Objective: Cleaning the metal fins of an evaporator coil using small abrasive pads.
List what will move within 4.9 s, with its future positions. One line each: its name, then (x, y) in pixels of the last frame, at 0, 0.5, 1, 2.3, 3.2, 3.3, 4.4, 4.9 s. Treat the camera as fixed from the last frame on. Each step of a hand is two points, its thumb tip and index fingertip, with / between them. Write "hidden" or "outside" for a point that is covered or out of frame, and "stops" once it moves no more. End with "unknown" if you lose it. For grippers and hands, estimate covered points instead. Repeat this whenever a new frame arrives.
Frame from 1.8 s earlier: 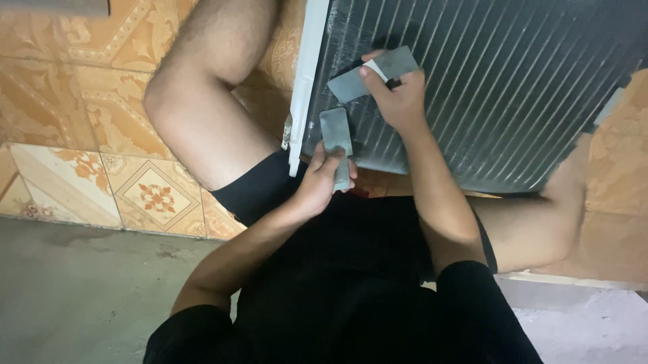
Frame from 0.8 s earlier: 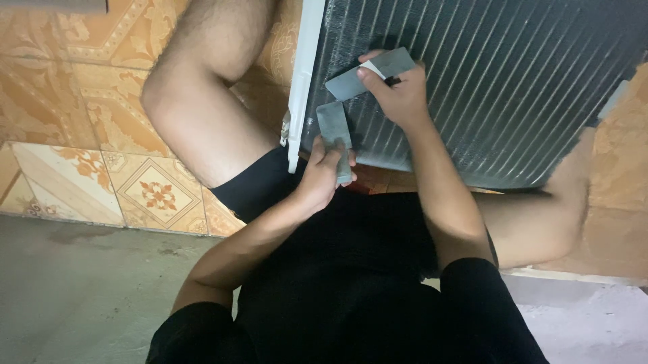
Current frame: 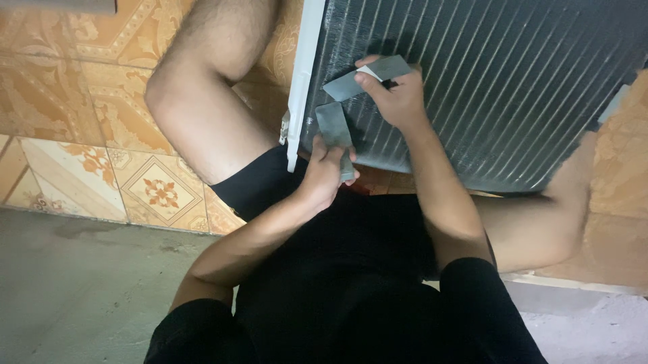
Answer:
plain grey abrasive pad: (336, 140) (336, 140) (336, 140) (334, 139) (333, 140) (333, 140) (318, 101) (352, 88)
grey abrasive pad with white band: (367, 77) (367, 77) (367, 78) (368, 78) (369, 77) (369, 77) (470, 94) (468, 117)
left hand: (338, 148)/(337, 134) (338, 145)/(338, 137) (339, 146)/(337, 138) (337, 147)/(333, 137) (335, 148)/(333, 134) (335, 147)/(333, 134) (313, 121)/(319, 97) (344, 108)/(339, 76)
right hand: (358, 79)/(360, 62) (359, 78)/(360, 63) (360, 79)/(362, 64) (359, 83)/(358, 70) (361, 76)/(364, 61) (361, 77)/(364, 62) (458, 89)/(483, 67) (473, 123)/(483, 117)

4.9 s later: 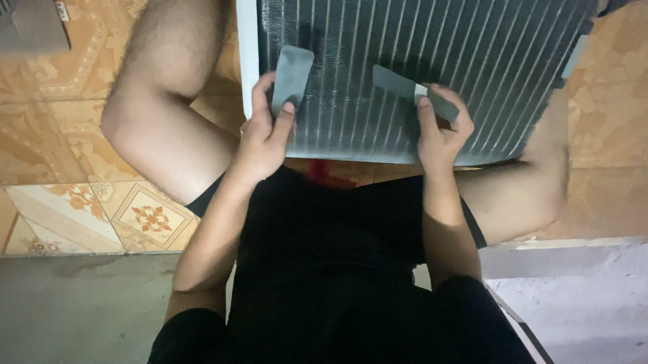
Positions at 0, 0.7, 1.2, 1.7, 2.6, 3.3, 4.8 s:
plain grey abrasive pad: (290, 86) (309, 93) (324, 99) (331, 100) (333, 102) (319, 93) (317, 94)
grey abrasive pad with white band: (417, 93) (381, 138) (348, 155) (349, 146) (354, 141) (350, 150) (335, 138)
left hand: (285, 107)/(275, 75) (296, 104)/(310, 90) (309, 102)/(323, 99) (314, 100)/(320, 103) (302, 108)/(326, 100) (297, 103)/(309, 99) (292, 97)/(308, 96)
right hand: (422, 98)/(431, 90) (379, 147)/(382, 127) (349, 143)/(346, 152) (354, 134)/(350, 140) (354, 129)/(350, 133) (352, 140)/(350, 148) (332, 123)/(331, 126)

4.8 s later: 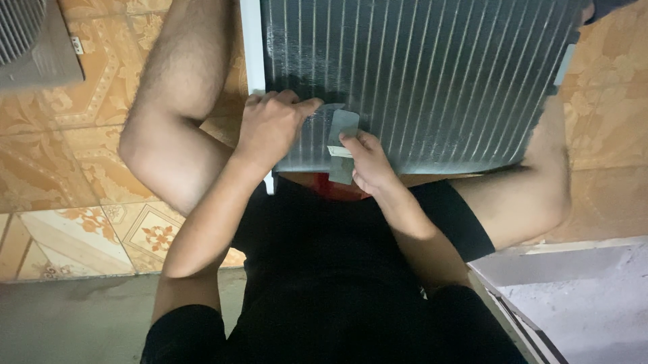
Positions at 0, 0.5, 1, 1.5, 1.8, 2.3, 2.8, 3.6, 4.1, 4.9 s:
plain grey abrasive pad: (324, 107) (324, 108) (326, 108) (325, 108) (324, 108) (300, 101) (301, 102) (309, 171) (305, 167) (305, 164)
grey abrasive pad with white band: (342, 148) (345, 144) (347, 144) (342, 148) (340, 149) (330, 152) (323, 150) (354, 116) (320, 106) (312, 109)
left hand: (300, 110)/(316, 110) (299, 110)/(316, 109) (300, 108)/(317, 109) (296, 109)/(317, 108) (297, 109)/(318, 107) (270, 114)/(290, 95) (268, 115)/(291, 96) (304, 167)/(307, 164) (300, 161)/(302, 158) (303, 158)/(303, 145)
right hand: (339, 134)/(338, 137) (346, 128)/(342, 136) (346, 129)/(342, 136) (335, 129)/(333, 133) (339, 133)/(337, 135) (329, 141)/(316, 134) (324, 140)/(315, 134) (349, 128)/(350, 115) (320, 108)/(329, 99) (314, 107)/(324, 104)

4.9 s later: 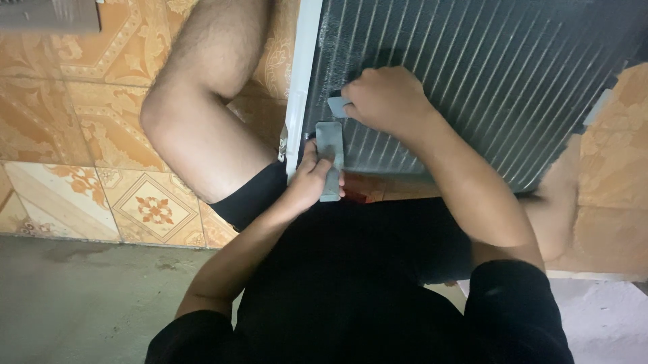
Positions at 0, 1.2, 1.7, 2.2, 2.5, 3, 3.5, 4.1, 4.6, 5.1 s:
plain grey abrasive pad: (329, 161) (329, 161) (354, 133) (372, 122) (378, 122) (376, 112) (370, 110) (365, 114) stops
grey abrasive pad with white band: (349, 106) (374, 116) (405, 165) (370, 171) (371, 170) (379, 171) (370, 164) (365, 159) stops
left hand: (329, 155)/(329, 141) (326, 158)/(328, 143) (345, 145)/(353, 128) (349, 119)/(365, 120) (349, 118)/(369, 119) (345, 110)/(365, 109) (342, 106)/(356, 109) (333, 110)/(352, 114) (332, 113)/(351, 115) (334, 119)/(355, 113)
right hand: (352, 105)/(362, 103) (376, 120)/(381, 116) (398, 157)/(398, 146) (380, 154)/(378, 164) (380, 152)/(381, 164) (387, 151)/(388, 168) (378, 146)/(380, 157) (372, 140)/(372, 151) stops

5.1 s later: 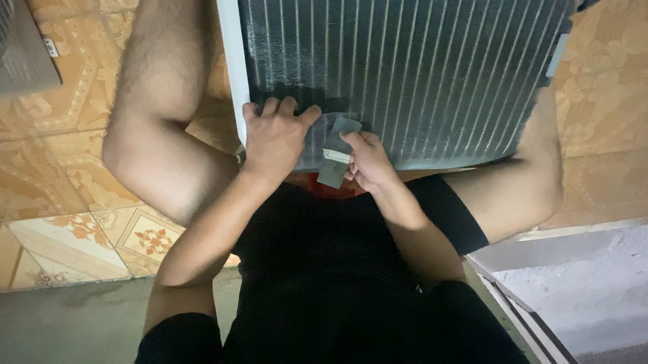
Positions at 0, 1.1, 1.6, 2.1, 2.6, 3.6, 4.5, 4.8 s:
plain grey abrasive pad: (325, 115) (325, 118) (327, 117) (329, 119) (329, 119) (291, 106) (271, 99) (275, 95)
grey abrasive pad with white band: (338, 153) (345, 155) (347, 152) (346, 152) (343, 155) (487, 109) (491, 108) (492, 106)
left hand: (296, 123)/(315, 113) (298, 125)/(314, 114) (302, 124)/(316, 115) (301, 125)/(321, 118) (297, 130)/(321, 116) (286, 115)/(284, 103) (268, 106)/(273, 98) (273, 104)/(276, 97)
right hand: (341, 134)/(344, 144) (351, 136)/(349, 144) (352, 133)/(352, 140) (348, 133)/(352, 142) (344, 135)/(344, 141) (511, 90)/(493, 106) (508, 104)/(487, 115) (505, 100)/(486, 112)

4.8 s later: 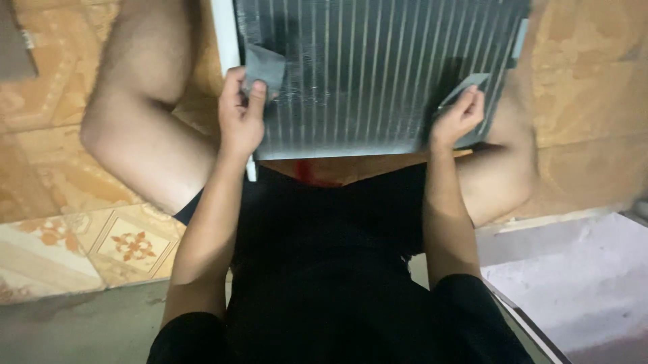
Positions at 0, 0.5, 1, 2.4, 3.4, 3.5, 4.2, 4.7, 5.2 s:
plain grey abrasive pad: (261, 72) (284, 81) (294, 87) (282, 74) (292, 79) (295, 76) (303, 80) stops
grey abrasive pad with white band: (462, 93) (458, 94) (465, 91) (345, 126) (304, 140) (309, 137) (309, 128) (309, 134) (315, 135)
finned metal evaporator coil: (371, 65) (373, 63) (375, 69) (360, 41) stops
left hand: (260, 80)/(262, 74) (280, 91)/(277, 81) (289, 95)/(283, 85) (247, 69)/(267, 63) (273, 78)/(282, 83) (280, 76)/(294, 70) (287, 79)/(295, 79) (290, 80)/(296, 81) (291, 78)/(305, 71)
right hand: (473, 87)/(457, 99) (472, 89)/(454, 104) (474, 85)/(458, 101) (340, 118)/(338, 108) (307, 121)/(307, 141) (313, 117)/(312, 138) (313, 124)/(305, 126) (311, 130)/(307, 119) (314, 122)/(314, 120)

